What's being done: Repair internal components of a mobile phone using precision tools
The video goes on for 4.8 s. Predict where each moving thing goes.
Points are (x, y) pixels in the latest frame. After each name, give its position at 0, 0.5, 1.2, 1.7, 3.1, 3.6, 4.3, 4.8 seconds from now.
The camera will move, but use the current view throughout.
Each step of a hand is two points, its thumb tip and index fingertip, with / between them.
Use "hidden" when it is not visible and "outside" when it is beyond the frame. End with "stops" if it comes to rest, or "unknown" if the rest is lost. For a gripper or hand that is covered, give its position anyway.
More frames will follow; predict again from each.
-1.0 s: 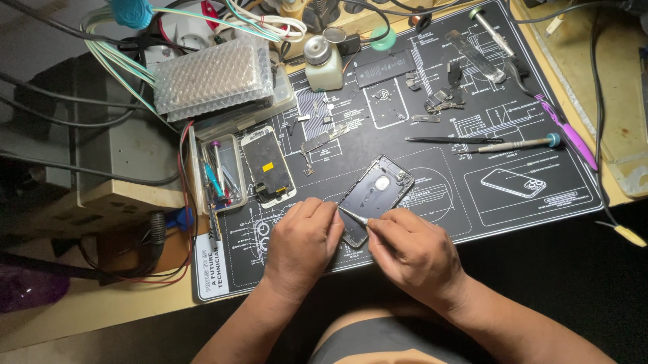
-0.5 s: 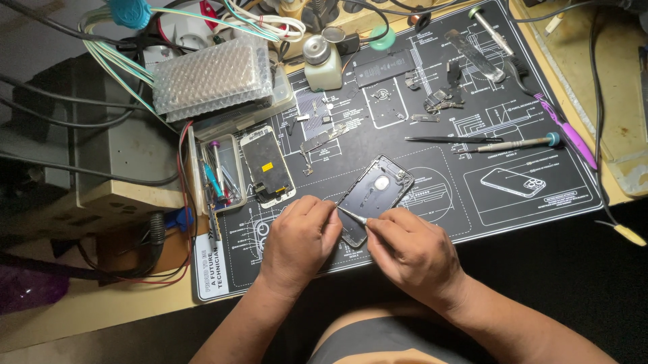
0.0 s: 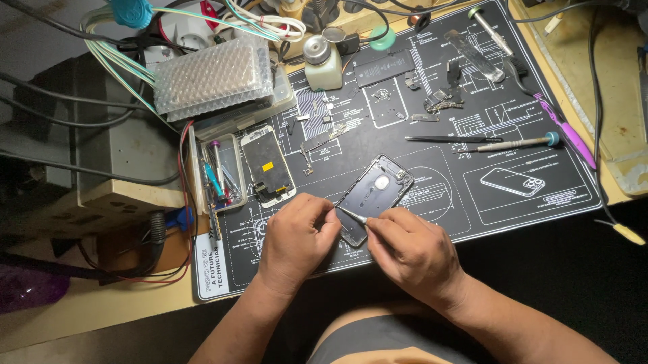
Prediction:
slim metal precision tool: (361, 219) (360, 218) (362, 223) (361, 222) (363, 221) (361, 219) (425, 186) (453, 157)
left hand: (329, 213)/(330, 216) (330, 212)/(332, 214) (328, 213)/(332, 212) (327, 213)/(332, 212) (328, 212)/(331, 211) (328, 211)/(331, 212) (342, 214)/(333, 199) (367, 235)/(353, 194)
right hand: (374, 230)/(369, 221) (369, 229)/(365, 217) (367, 233)/(374, 237) (365, 229)/(375, 240) (359, 228)/(375, 232) (363, 224)/(373, 233) (415, 191)/(411, 181) (447, 166)/(439, 153)

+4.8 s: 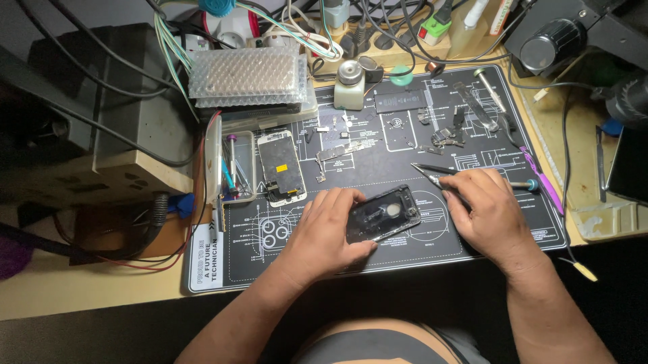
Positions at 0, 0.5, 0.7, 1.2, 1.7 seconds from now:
dark gray phone back housing: (379, 215) (380, 199) stops
small black phone component: (459, 117) (459, 117) (453, 119) (448, 114) (384, 127)
left hand: (372, 245)/(364, 205) (375, 214)/(372, 173) (373, 214)/(373, 175) (368, 186)/(366, 163) (383, 152)/(376, 126)
right hand: (448, 194)/(442, 182) (443, 129)/(474, 128) (437, 136)/(462, 125) (436, 119)/(437, 109) (387, 134)/(382, 113)

